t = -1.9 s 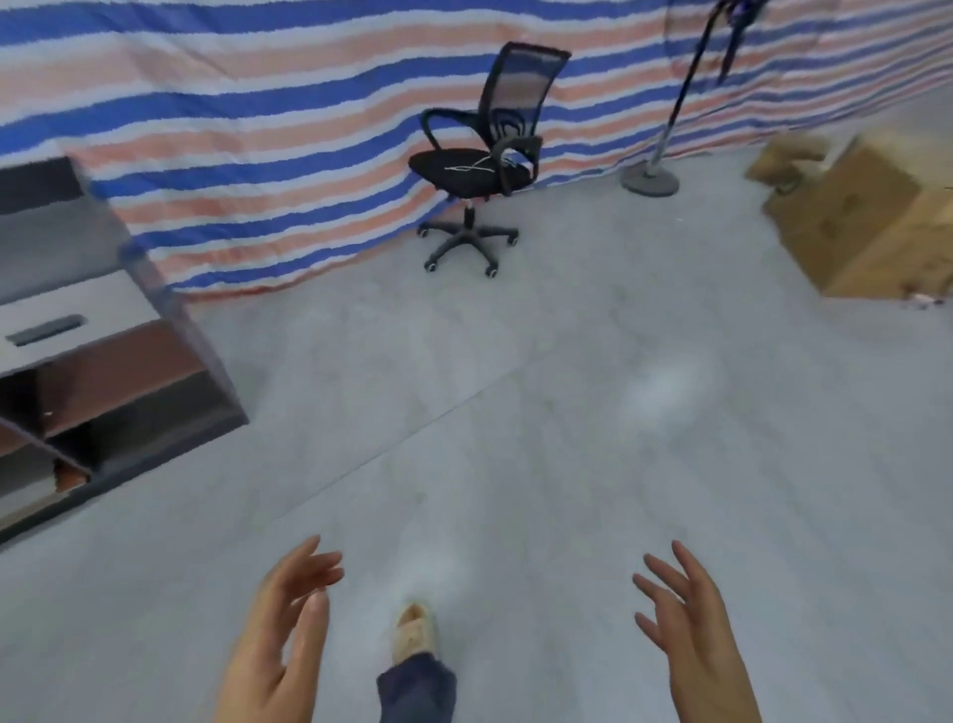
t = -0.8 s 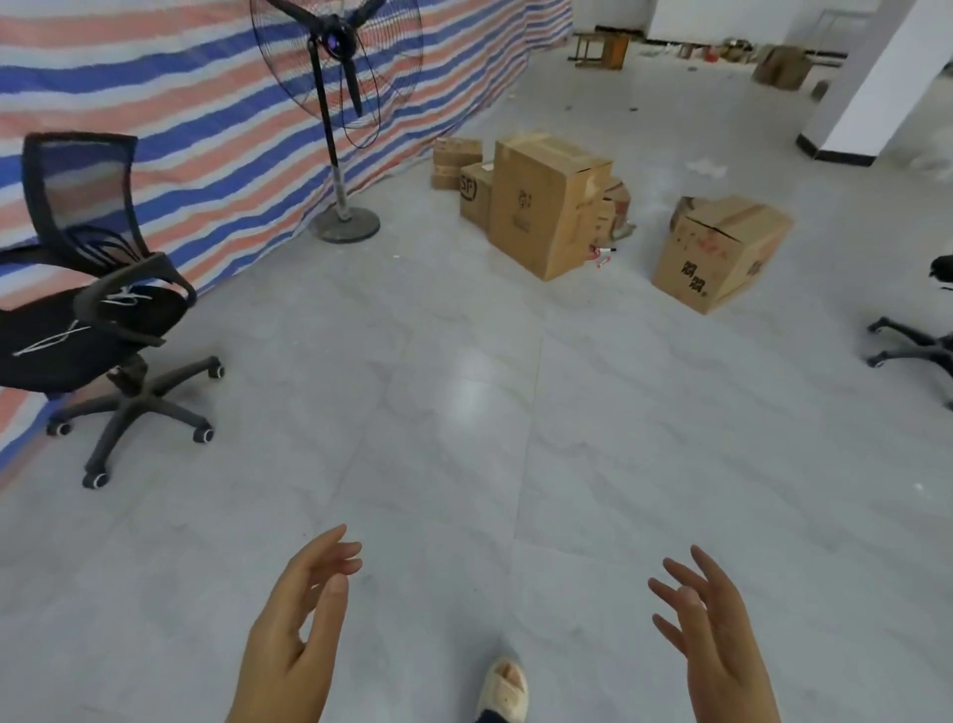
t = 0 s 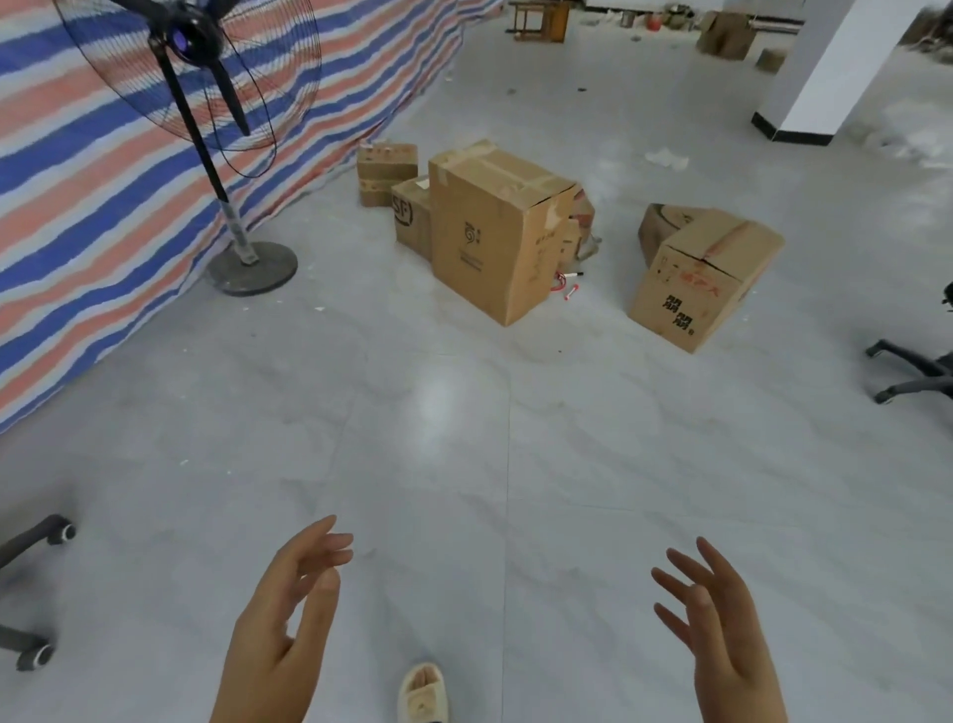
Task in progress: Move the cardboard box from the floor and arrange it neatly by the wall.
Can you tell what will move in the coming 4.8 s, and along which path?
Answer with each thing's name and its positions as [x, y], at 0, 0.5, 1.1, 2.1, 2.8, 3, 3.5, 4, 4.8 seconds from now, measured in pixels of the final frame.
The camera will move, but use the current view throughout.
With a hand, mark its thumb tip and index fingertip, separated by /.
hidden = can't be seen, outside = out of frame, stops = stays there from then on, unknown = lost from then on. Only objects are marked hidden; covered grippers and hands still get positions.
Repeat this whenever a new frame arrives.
large cardboard box with clear tape: [500, 231] [500, 231] [500, 231] [500, 231] [490, 230] [479, 222] [478, 214] [442, 215] [489, 322]
left hand: [333, 571]/[350, 521] [454, 288]/[453, 277] [507, 162]/[507, 156] [513, 138]/[510, 128] [521, 201]/[513, 210] [511, 184]/[502, 194] [514, 153]/[504, 151] [560, 144]/[548, 145] [680, 213]/[679, 213]
right hand: [686, 587]/[684, 534] [667, 324]/[673, 305] [646, 181]/[648, 174] [590, 101]/[588, 107] [560, 182]/[557, 191] [553, 175]/[547, 179] [554, 148]/[541, 135] [535, 113]/[516, 102] [550, 152]/[534, 141]

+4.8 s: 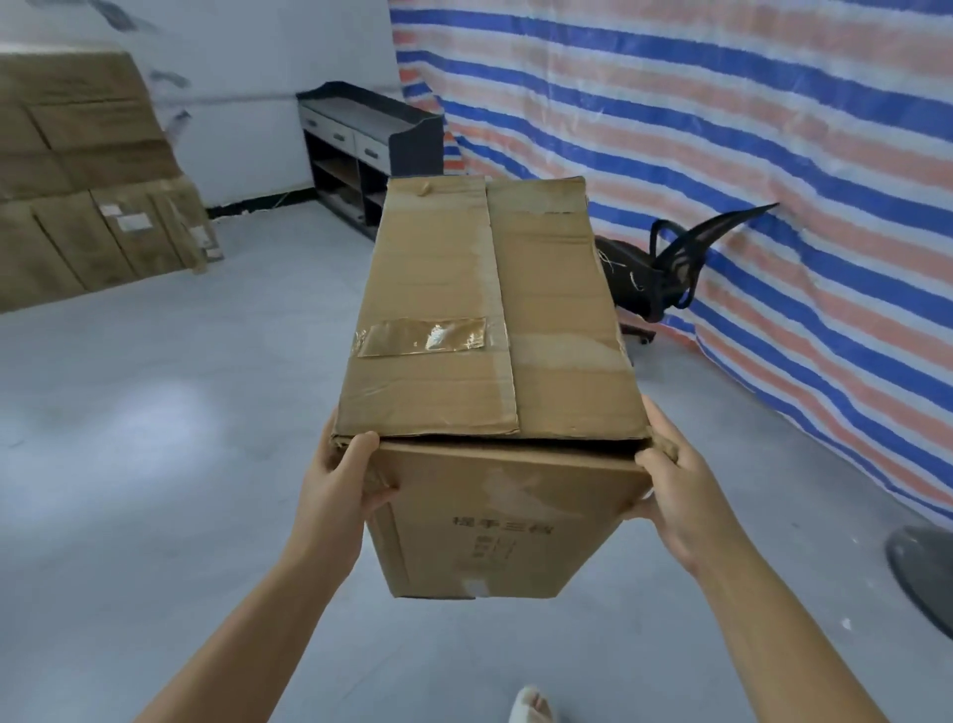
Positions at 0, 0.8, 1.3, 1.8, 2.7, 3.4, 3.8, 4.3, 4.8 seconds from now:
large cardboard box with clear tape: [491, 380] [416, 294] [344, 229] [312, 181] [263, 131] [234, 114] [212, 116] [209, 145] [212, 158]
left hand: [371, 433]/[369, 402] [356, 291]/[350, 280] [286, 209]/[283, 199] [265, 158]/[262, 149] [219, 106]/[214, 104] [198, 96]/[195, 99] [179, 103]/[176, 106] [185, 142]/[181, 144] [191, 162]/[194, 170]
right hand: [636, 449]/[623, 381] [503, 268]/[487, 243] [401, 195]/[389, 180] [357, 152]/[346, 139] [295, 110]/[289, 101] [259, 94]/[250, 84] [238, 98]/[231, 91] [240, 141]/[235, 134] [243, 154]/[243, 157]

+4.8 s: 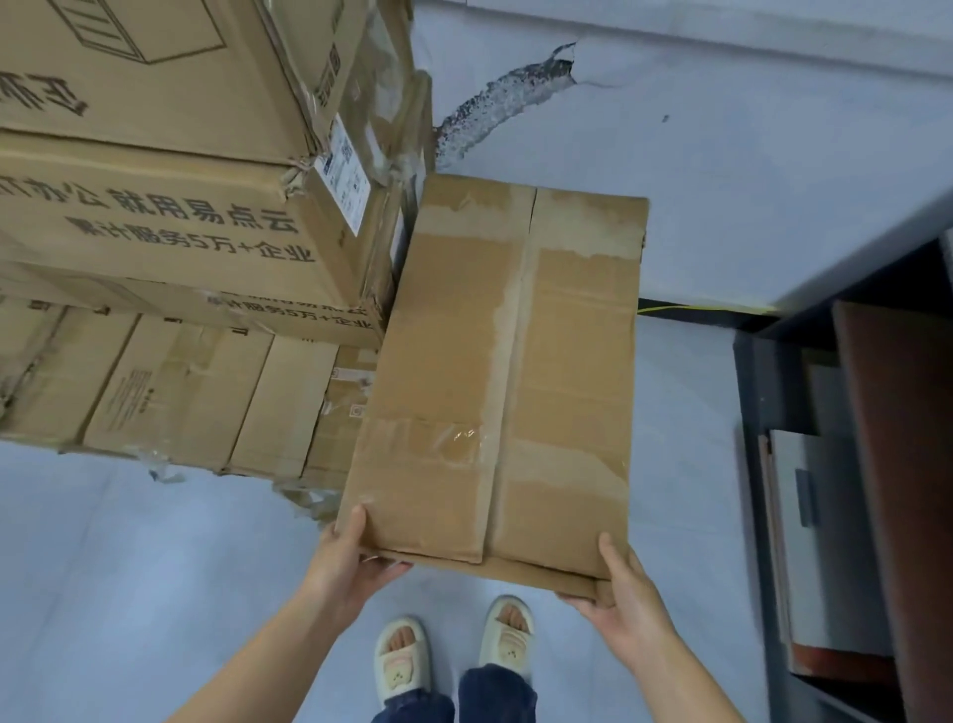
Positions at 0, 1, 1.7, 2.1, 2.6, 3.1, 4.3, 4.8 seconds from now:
large cardboard box with clear tape: [502, 380] [516, 323] [522, 386] [522, 386] [522, 386] hidden hidden hidden
left hand: [365, 509]/[370, 512] [373, 426]/[357, 422] unknown
right hand: [597, 536]/[591, 527] [613, 438]/[635, 428] unknown

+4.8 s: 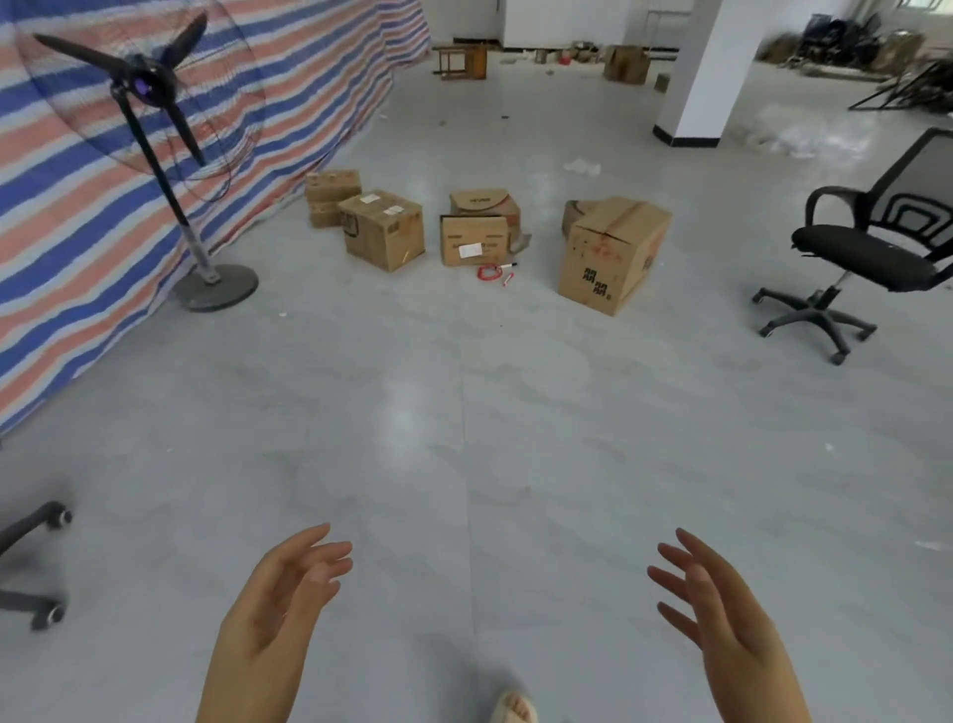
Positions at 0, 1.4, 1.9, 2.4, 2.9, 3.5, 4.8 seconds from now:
cardboard box with red-printed tape: [614, 253] [614, 253] [614, 253] [614, 253] [614, 249] [616, 239] [562, 162]
left hand: [316, 578]/[334, 539] [534, 161]/[536, 154] [582, 143]/[582, 140] [597, 156]/[599, 152] [581, 220]/[570, 223] [578, 217]/[580, 218] [573, 106]/[574, 105]
right hand: [692, 576]/[670, 540] [646, 172]/[647, 170] [671, 160]/[674, 158] [668, 164]/[672, 159] [637, 234]/[646, 243] [645, 217]/[649, 221] [616, 108]/[612, 113]

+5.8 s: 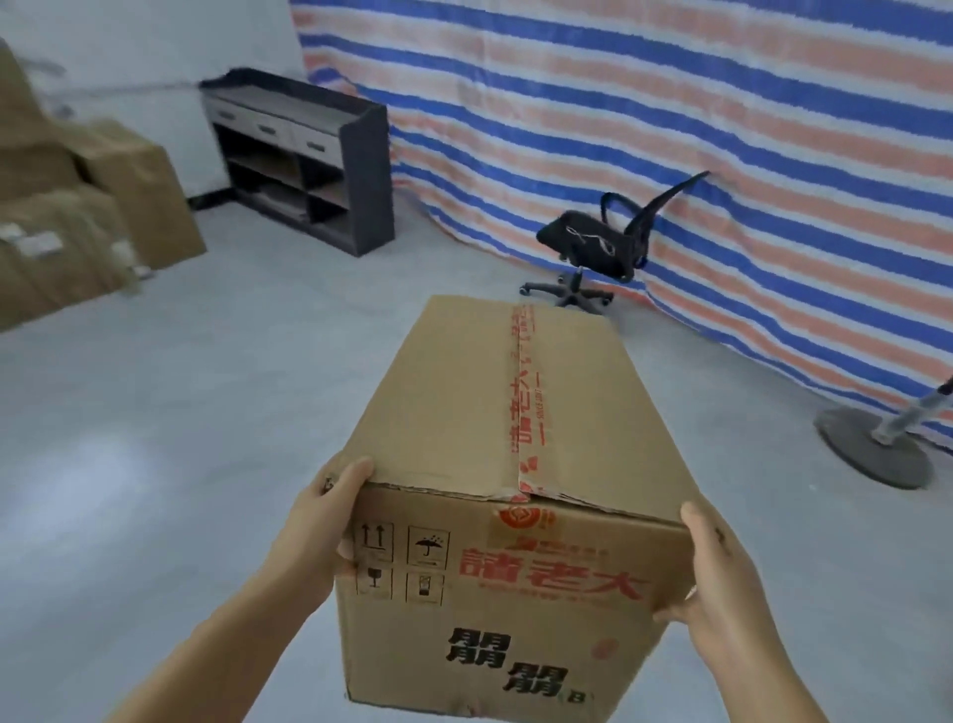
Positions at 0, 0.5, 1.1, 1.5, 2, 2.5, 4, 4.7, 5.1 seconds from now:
cardboard box with red-printed tape: [514, 499] [348, 364] [275, 264] [241, 201] [238, 122] [230, 109] [206, 120] [207, 171] [185, 163]
left hand: [369, 457]/[377, 455] [207, 363]/[207, 364] [164, 261]/[172, 263] [137, 187]/[144, 192] [163, 118]/[169, 119] [169, 99]/[173, 101] [173, 121]/[174, 122] [196, 182]/[200, 189] [184, 181]/[188, 189]
right hand: [685, 502]/[679, 497] [450, 302]/[443, 310] [346, 207]/[340, 210] [309, 154]/[307, 156] [290, 91]/[283, 89] [273, 83]/[279, 88] [235, 109]/[230, 107] [246, 168]/[248, 172] [231, 170]/[228, 171]

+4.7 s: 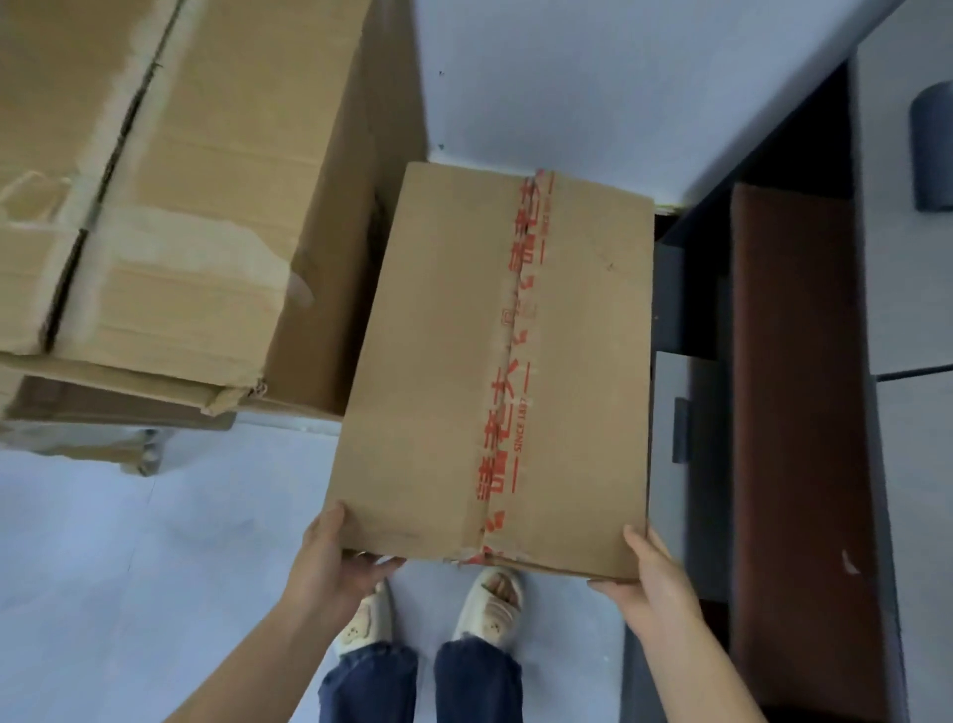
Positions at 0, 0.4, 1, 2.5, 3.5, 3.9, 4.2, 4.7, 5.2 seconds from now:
cardboard box with red-printed tape: [503, 373] [498, 247] [506, 242] hidden hidden hidden hidden hidden hidden
left hand: [346, 503]/[358, 499] [392, 367]/[395, 376] [371, 383]/[365, 384] unknown
right hand: [624, 527]/[626, 505] [606, 400]/[606, 372] [595, 407]/[626, 391] unknown

